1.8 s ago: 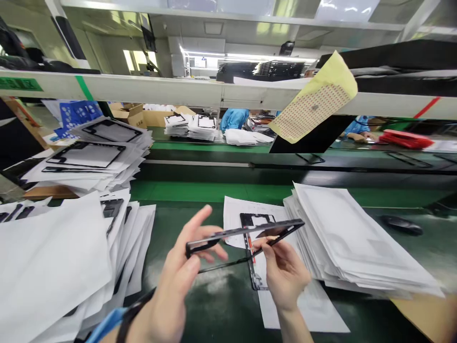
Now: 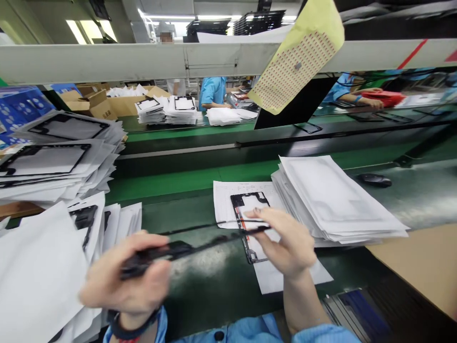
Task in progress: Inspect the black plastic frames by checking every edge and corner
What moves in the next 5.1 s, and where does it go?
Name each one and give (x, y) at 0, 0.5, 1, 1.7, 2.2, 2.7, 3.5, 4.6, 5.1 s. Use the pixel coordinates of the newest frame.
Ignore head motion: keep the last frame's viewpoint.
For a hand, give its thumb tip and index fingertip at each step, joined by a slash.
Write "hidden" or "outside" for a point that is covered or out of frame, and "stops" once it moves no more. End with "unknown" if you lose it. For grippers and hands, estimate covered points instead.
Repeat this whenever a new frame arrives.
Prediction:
black plastic frame: (196, 242) (185, 249) (162, 247) (201, 214) (207, 221) (221, 219) (143, 230) (205, 195) hidden
right hand: (252, 228)/(248, 220) (255, 280)/(265, 261) (249, 284)/(228, 275) (272, 237)/(242, 204) (308, 297)/(262, 211) (326, 290)/(280, 203) (240, 215)/(231, 229) (233, 222)/(229, 217) unknown

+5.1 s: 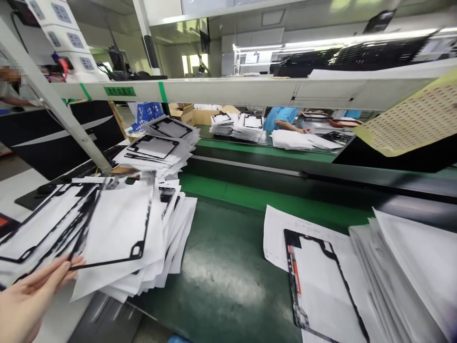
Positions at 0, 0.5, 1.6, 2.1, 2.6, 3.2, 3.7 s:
black plastic frame: hidden hidden (278, 287) (289, 298) (322, 313) (312, 309) (284, 279)
white foam sheet: (425, 262) (345, 251) hidden (151, 231) stops

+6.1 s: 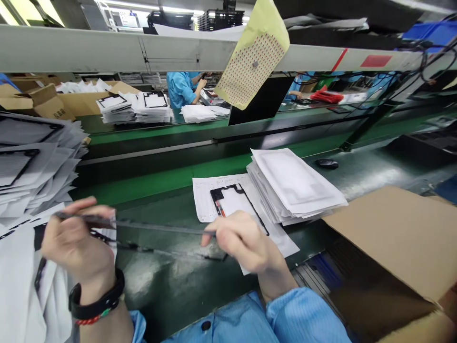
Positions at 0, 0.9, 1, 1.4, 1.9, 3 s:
black plastic frame: (139, 236) (169, 213) (169, 215) (157, 213) (101, 239) (159, 212)
left hand: (75, 213)/(87, 214) (119, 230)/(126, 215) (119, 232)/(122, 215) (130, 218)/(125, 221) (142, 240)/(137, 229) (87, 201)/(106, 225)
right hand: (216, 229)/(202, 245) (251, 233)/(218, 195) (257, 241)/(220, 198) (218, 197)/(204, 193) (209, 206)/(202, 217) unknown

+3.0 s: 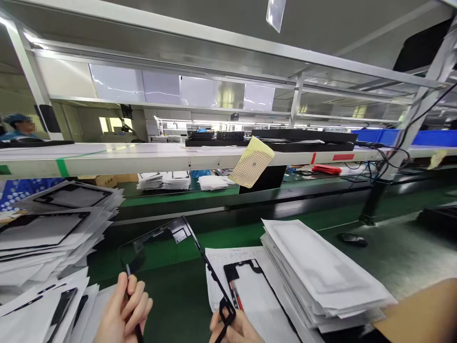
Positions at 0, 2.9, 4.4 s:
black plastic frame: hidden (214, 319) (186, 315)
left hand: (131, 265)/(131, 295) outside/(172, 313) (135, 316)/(147, 335)

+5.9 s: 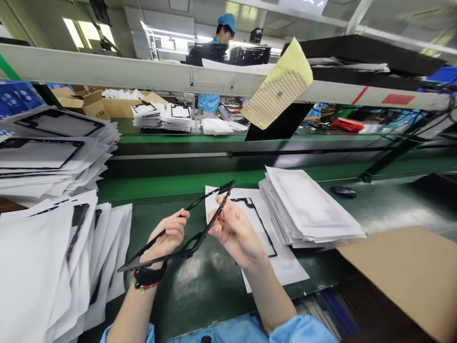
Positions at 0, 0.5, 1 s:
black plastic frame: (184, 232) (193, 225) (198, 235)
left hand: (184, 212)/(181, 212) (162, 225)/(168, 208) (158, 210)/(165, 197)
right hand: (223, 206)/(218, 204) (247, 205)/(235, 200) (232, 207)/(219, 206)

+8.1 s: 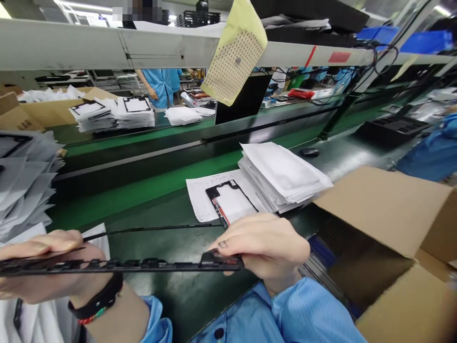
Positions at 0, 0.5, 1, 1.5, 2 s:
black plastic frame: (125, 253) (132, 266) (173, 213) (172, 203) (177, 218)
right hand: (228, 263)/(217, 253) (235, 279)/(214, 269) (232, 183)/(219, 199) (245, 215)/(220, 201) (253, 226)/(231, 194)

